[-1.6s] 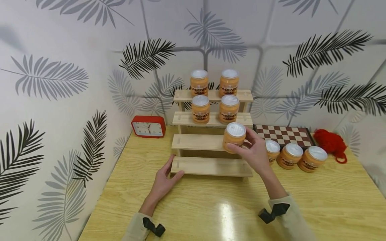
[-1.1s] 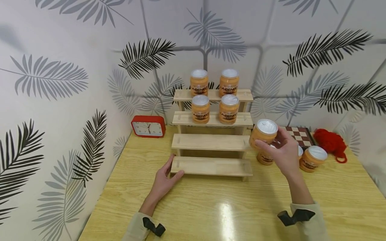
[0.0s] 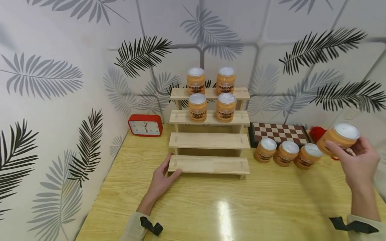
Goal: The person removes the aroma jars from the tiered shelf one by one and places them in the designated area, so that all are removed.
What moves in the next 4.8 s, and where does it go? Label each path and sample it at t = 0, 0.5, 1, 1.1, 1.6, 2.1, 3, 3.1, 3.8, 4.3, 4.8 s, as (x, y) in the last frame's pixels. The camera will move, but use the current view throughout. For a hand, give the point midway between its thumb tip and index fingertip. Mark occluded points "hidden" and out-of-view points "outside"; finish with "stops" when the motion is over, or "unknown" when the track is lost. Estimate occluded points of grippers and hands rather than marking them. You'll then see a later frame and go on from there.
orange aroma jar with white lid: (339, 140) (349, 149) (337, 158) (336, 159) (334, 161) stops
right hand: (325, 136) (335, 143) (326, 152) (325, 153) (322, 155) (321, 155) (330, 138) (324, 134) (272, 122) (244, 113) (229, 109)

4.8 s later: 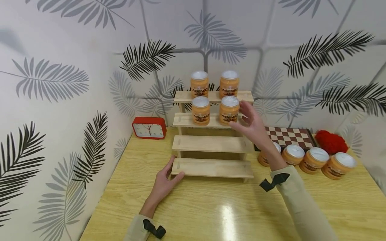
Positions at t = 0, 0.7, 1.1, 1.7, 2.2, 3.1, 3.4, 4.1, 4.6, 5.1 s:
orange aroma jar with white lid: (229, 110) (229, 110) (229, 111) (230, 110) (233, 112) (248, 122) (256, 128) (267, 145) (270, 162) (274, 171)
right hand: (233, 112) (226, 108) (227, 109) (226, 109) (230, 110) (244, 119) (250, 125) (261, 140) (266, 156) (268, 165)

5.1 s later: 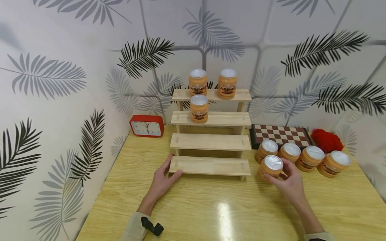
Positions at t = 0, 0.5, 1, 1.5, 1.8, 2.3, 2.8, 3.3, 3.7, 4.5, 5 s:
right hand: (265, 163) (265, 163) (265, 164) (266, 161) (269, 154) (245, 134) (221, 116) (209, 109) (201, 108) stops

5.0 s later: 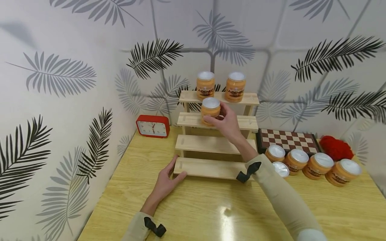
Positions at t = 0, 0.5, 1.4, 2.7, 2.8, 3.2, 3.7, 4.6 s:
orange aroma jar with white lid: (210, 112) (219, 113) (236, 121) (271, 143) (274, 145) (291, 150) (304, 159) (311, 176)
right hand: (208, 110) (216, 111) (232, 119) (265, 140) (267, 142) (282, 146) (295, 155) (301, 169)

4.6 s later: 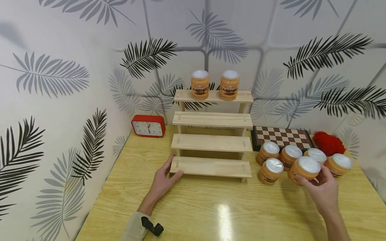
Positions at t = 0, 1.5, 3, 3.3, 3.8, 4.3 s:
orange aroma jar with white lid: (304, 171) (295, 178) (286, 180) stops
right hand: (295, 165) (287, 171) (268, 120) (261, 106) (249, 89) (234, 84)

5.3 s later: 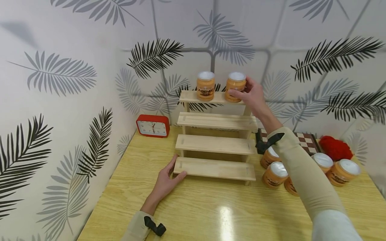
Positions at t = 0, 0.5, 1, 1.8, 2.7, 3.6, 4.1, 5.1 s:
orange aroma jar with white lid: (235, 87) (235, 87) (236, 88) (250, 93) (279, 111) (316, 144) (335, 162) (335, 184)
right hand: (230, 88) (230, 87) (231, 89) (243, 93) (272, 110) (305, 141) (321, 154) (323, 177)

